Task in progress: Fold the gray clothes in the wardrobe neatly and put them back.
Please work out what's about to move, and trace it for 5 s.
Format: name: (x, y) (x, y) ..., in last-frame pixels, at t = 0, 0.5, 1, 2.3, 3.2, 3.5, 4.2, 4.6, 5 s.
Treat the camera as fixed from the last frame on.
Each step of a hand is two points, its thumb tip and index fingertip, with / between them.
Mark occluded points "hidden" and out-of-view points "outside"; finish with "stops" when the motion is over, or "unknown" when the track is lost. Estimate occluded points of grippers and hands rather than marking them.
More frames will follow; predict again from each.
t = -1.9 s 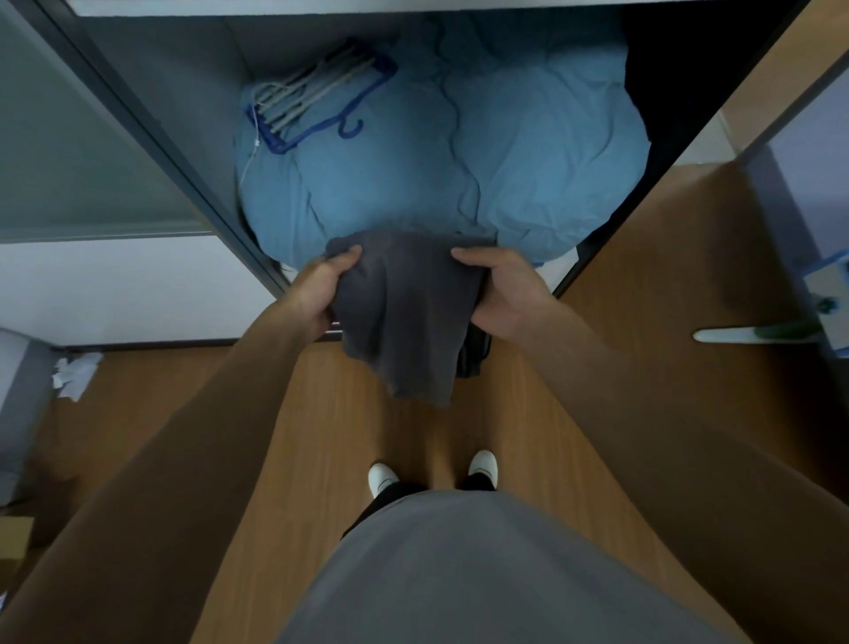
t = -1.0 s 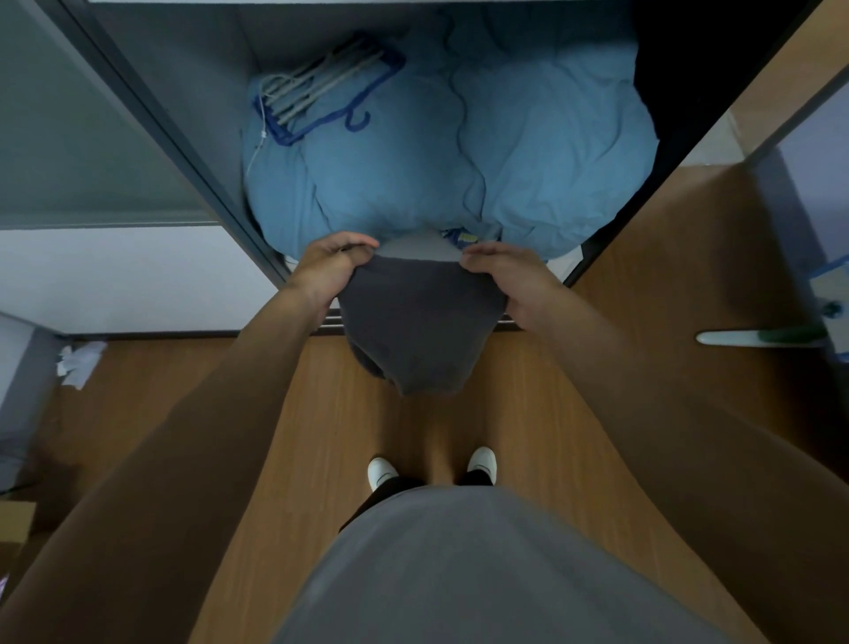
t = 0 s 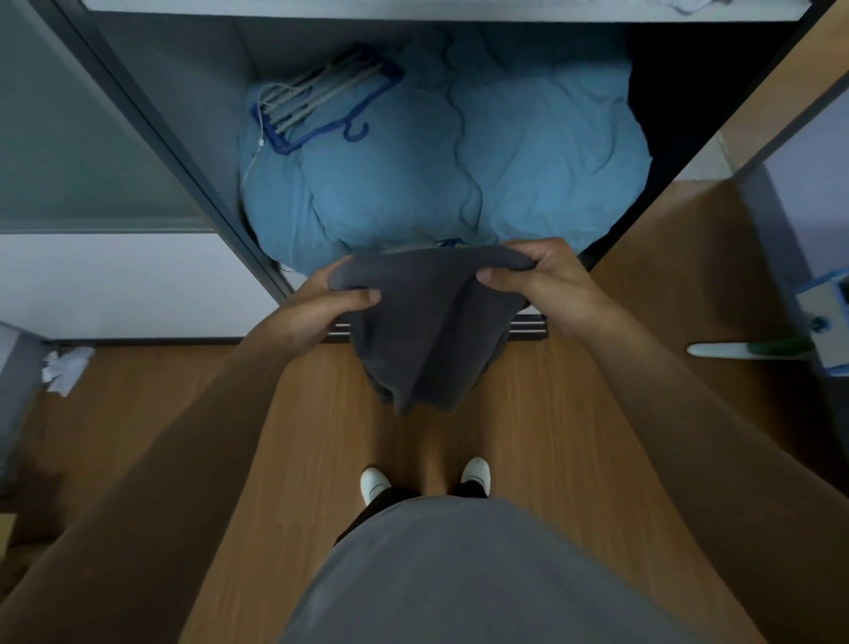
gray garment: (427, 319) (439, 296) (400, 295) (334, 319) outside outside outside outside outside
left hand: (380, 303)/(387, 272) (409, 227)/(395, 216) (318, 221)/(327, 237) (290, 280)/(287, 253) outside outside outside outside outside
right hand: (477, 276)/(473, 267) (506, 256)/(486, 265) (439, 280)/(434, 259) (390, 348)/(385, 323) outside outside outside outside outside

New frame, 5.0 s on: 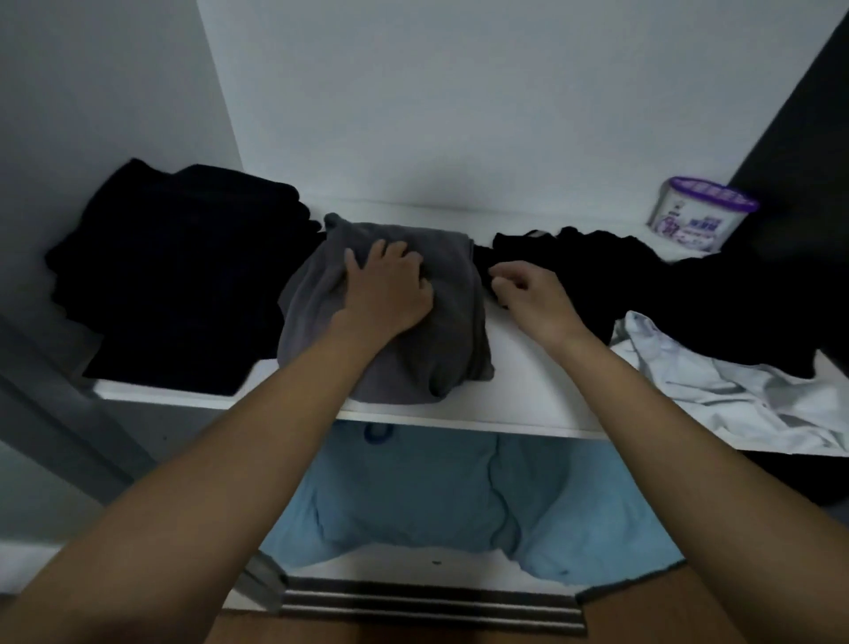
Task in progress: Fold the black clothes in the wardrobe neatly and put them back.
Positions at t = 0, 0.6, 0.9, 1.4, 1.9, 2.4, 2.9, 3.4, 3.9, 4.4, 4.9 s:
black long-sleeved top: (657, 289) (608, 273) (614, 268) (636, 298) (630, 324) (804, 409) outside hidden hidden hidden hidden
left hand: (421, 282)/(416, 265) (505, 311)/(504, 304) (500, 310)/(493, 323) (577, 312)/(584, 313) (565, 424)/(596, 428) (664, 321)/(660, 300) (597, 484)/(619, 481) outside/(542, 522) outside outside outside
right hand: (495, 284)/(486, 273) (566, 310)/(586, 299) (592, 300)/(581, 300) (594, 400)/(566, 407) (640, 248)/(629, 247) (699, 398)/(656, 393) (828, 284)/(800, 284) outside outside outside outside

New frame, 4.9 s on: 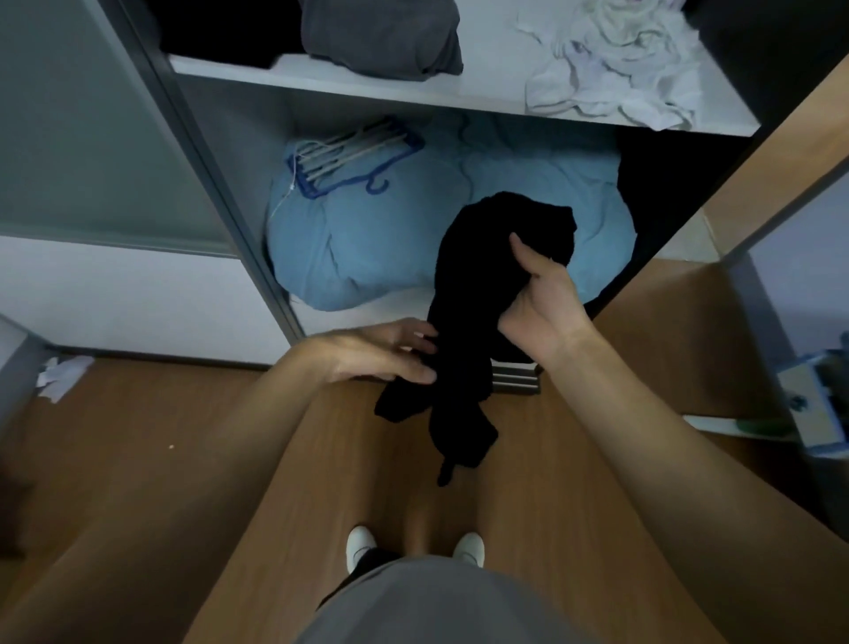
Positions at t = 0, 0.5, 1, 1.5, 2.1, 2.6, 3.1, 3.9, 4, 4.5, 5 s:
black long-sleeved top: (475, 305) (447, 349) (409, 340) (443, 328) (465, 322) (428, 359) (425, 368) (449, 363) (451, 367) (455, 392) (454, 423)
left hand: (436, 381)/(440, 345) (437, 246)/(451, 264) (405, 207)/(410, 231) (422, 323)/(441, 282) (432, 297)/(437, 289) (401, 278)/(425, 276) (434, 321)/(424, 317) (398, 320)/(372, 334) (388, 361)/(373, 357) (418, 331)/(409, 361) (469, 344)/(472, 358)
right hand: (500, 239)/(478, 233) (459, 304)/(450, 297) (454, 305)/(463, 321) (474, 209)/(452, 236) (508, 182)/(487, 200) (483, 308)/(504, 308) (471, 282)/(448, 271) (586, 319)/(557, 312) (579, 321)/(554, 321) (521, 322)/(516, 337) (468, 395)/(449, 376)

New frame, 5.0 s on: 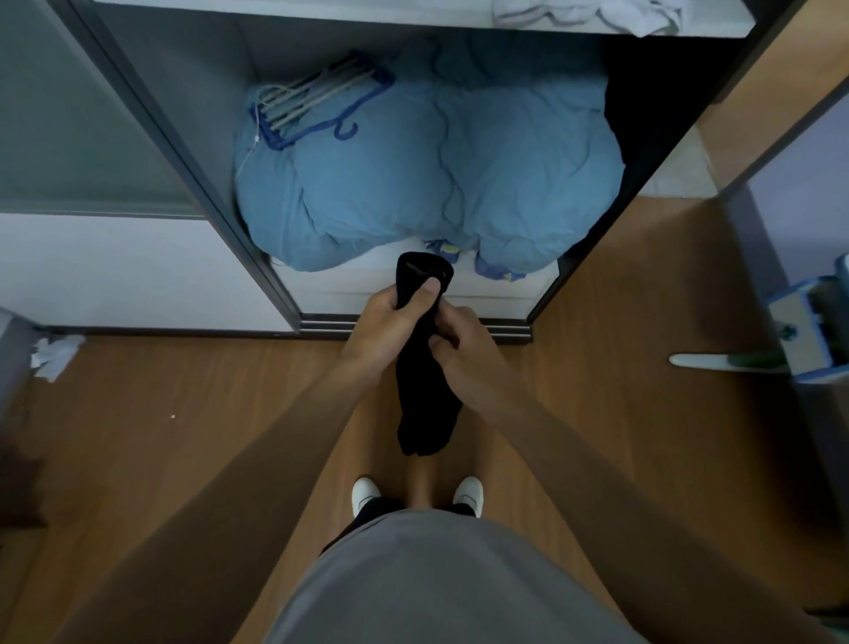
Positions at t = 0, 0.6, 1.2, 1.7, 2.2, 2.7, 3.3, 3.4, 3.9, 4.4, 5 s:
black long-sleeved top: (424, 365) (417, 358) (408, 391) (415, 356) (408, 341) (388, 361) (397, 340) (398, 346) (409, 352) (422, 367) (413, 364)
left hand: (436, 284)/(441, 299) (431, 297)/(421, 322) (405, 322)/(404, 302) (385, 318)/(389, 304) (377, 337)/(370, 343) (329, 327)/(339, 328) (355, 369)/(346, 358) (344, 362)/(317, 359) (349, 355)/(371, 352) (413, 341)/(403, 333) (386, 383)/(375, 363)
right hand: (437, 336)/(415, 318) (427, 316)/(428, 289) (412, 305)/(415, 300) (403, 285)/(398, 282) (401, 274)/(414, 275) (423, 300)/(439, 293) (435, 275)/(446, 276) (449, 282)/(457, 279) (438, 278)/(449, 274) (415, 299)/(423, 293) (423, 286)/(430, 281)

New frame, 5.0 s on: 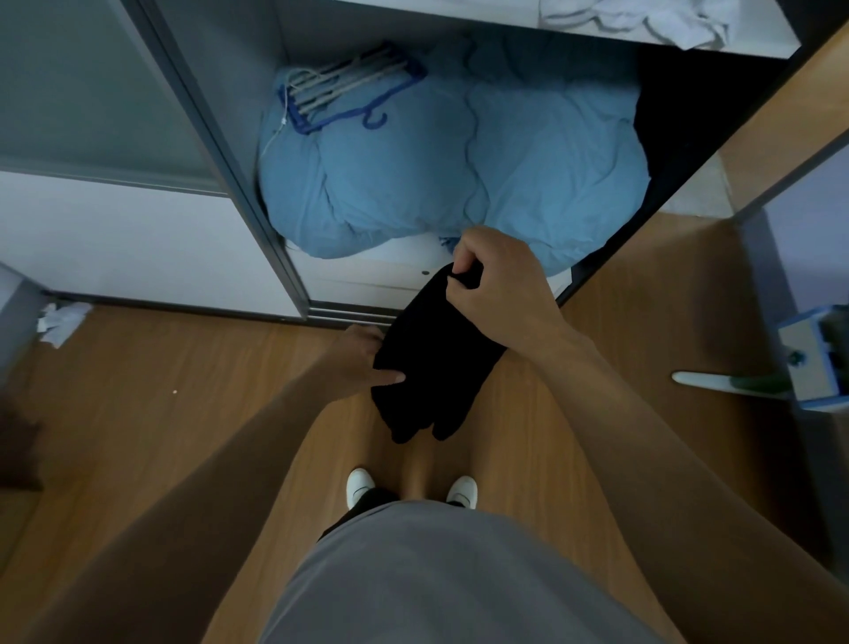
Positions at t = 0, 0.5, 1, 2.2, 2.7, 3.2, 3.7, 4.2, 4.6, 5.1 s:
black long-sleeved top: (435, 356) (405, 348) (389, 333) (415, 361) (437, 333) (427, 338) (427, 352) (446, 338) (439, 347) (425, 348)
left hand: (403, 373)/(393, 353) (322, 339)/(334, 330) (311, 297)/(333, 290) (385, 303)/(405, 305) (424, 294)/(426, 306) (407, 272)/(408, 287) (406, 248)/(433, 271) (413, 298)/(419, 293) (415, 319)/(426, 326) (402, 285)/(420, 301)
right hand: (457, 278)/(466, 274) (459, 287)/(441, 256) (492, 264)/(478, 281) (409, 287)/(391, 277) (465, 222)/(467, 227) (500, 286)/(484, 302) (453, 309)/(452, 293) (482, 274)/(479, 270) (477, 301)/(465, 298) (469, 326)/(465, 314)

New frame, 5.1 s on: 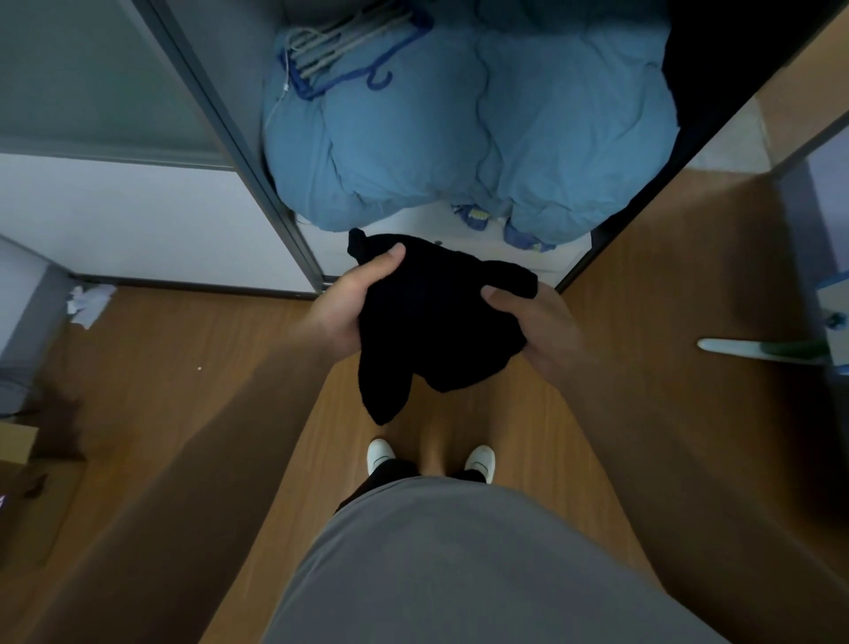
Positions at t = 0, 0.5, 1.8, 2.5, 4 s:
black long-sleeved top: (435, 316) (447, 322) (321, 242) (279, 243) outside
left hand: (408, 251)/(428, 267) (401, 285)/(403, 234) (275, 209)/(272, 194) (241, 159)/(273, 177) outside
right hand: (480, 292)/(476, 280) (485, 271)/(529, 237) (396, 199)/(402, 212) (354, 176)/(340, 198) outside

